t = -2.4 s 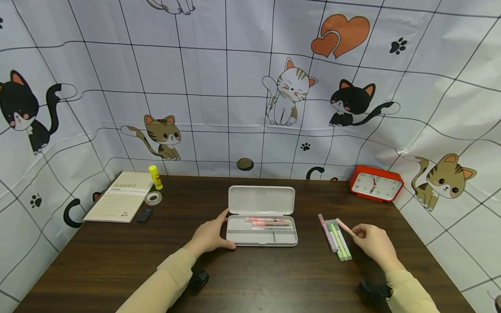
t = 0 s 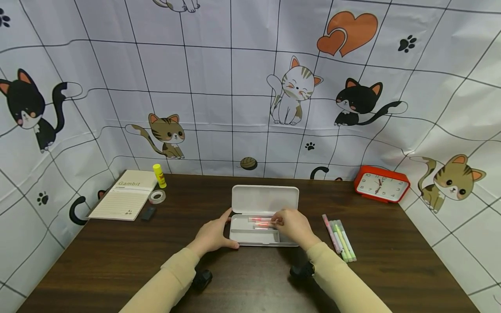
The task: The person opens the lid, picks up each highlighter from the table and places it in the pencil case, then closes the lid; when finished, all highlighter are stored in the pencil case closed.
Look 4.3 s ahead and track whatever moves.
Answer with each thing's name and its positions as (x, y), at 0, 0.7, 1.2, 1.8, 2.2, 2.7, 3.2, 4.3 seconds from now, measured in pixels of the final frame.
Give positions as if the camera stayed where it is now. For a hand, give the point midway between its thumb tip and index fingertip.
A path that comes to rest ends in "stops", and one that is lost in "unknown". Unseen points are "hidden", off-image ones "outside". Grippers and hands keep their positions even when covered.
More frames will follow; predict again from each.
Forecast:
green highlighter: (347, 240) (347, 240) (347, 240) (347, 240) (347, 240) (348, 241) (351, 240) (346, 228)
right hand: (270, 223) (279, 221) (293, 222) (322, 227) (339, 232) (344, 239) (347, 239) (346, 233)

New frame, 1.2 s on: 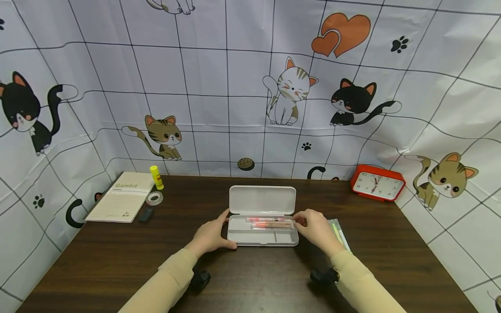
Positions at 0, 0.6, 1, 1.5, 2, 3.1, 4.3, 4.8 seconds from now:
green highlighter: (344, 238) (344, 238) (344, 238) (344, 240) (348, 239) (342, 227) (303, 226) (280, 228)
right hand: (290, 222) (319, 226) (336, 231) (341, 238) (343, 238) (343, 231) (303, 227) (282, 229)

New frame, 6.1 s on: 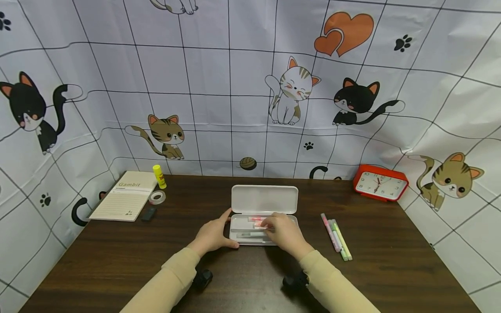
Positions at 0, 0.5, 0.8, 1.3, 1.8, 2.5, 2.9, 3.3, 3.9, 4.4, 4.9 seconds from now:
yellow highlighter: (343, 242) (343, 242) (343, 242) (343, 242) (343, 242) (343, 242) (343, 241) (345, 236) (345, 233) (335, 229) (316, 227)
right hand: (261, 229) (267, 230) (268, 230) (288, 226) (310, 227) (339, 234) (338, 236) (343, 239) (347, 238) (337, 234) (320, 230)

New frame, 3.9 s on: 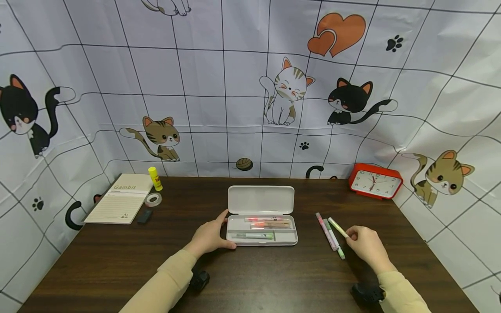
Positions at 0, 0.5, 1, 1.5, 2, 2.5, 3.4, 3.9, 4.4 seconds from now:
yellow highlighter: (341, 231) (331, 228) (313, 226) (296, 227) (280, 229) (268, 232) (252, 235) stops
right hand: (343, 237) (333, 233) (316, 229) (299, 228) (284, 230) (272, 232) (253, 234) (254, 233) (267, 228)

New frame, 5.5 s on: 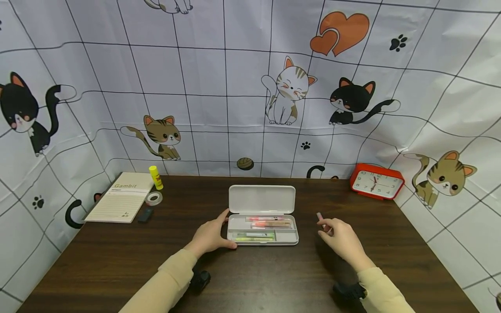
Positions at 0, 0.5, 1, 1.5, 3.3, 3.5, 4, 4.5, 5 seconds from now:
green highlighter: (335, 239) (335, 239) (335, 239) (339, 235) (301, 226) (292, 225) (274, 228) (256, 232) (250, 232)
right hand: (316, 228) (331, 233) (332, 236) (339, 239) (302, 227) (293, 227) (275, 230) (261, 232) (250, 232)

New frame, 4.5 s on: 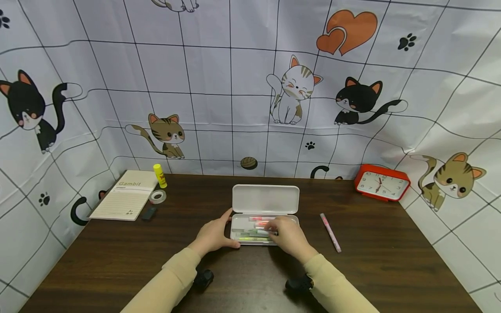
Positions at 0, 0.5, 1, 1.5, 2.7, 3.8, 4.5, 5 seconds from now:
pink highlighter: (330, 232) (330, 232) (330, 232) (330, 232) (329, 228) (329, 230) (321, 227) (306, 226)
right hand: (264, 233) (254, 232) (261, 229) (278, 228) (324, 231) (331, 235) (324, 231) (308, 229)

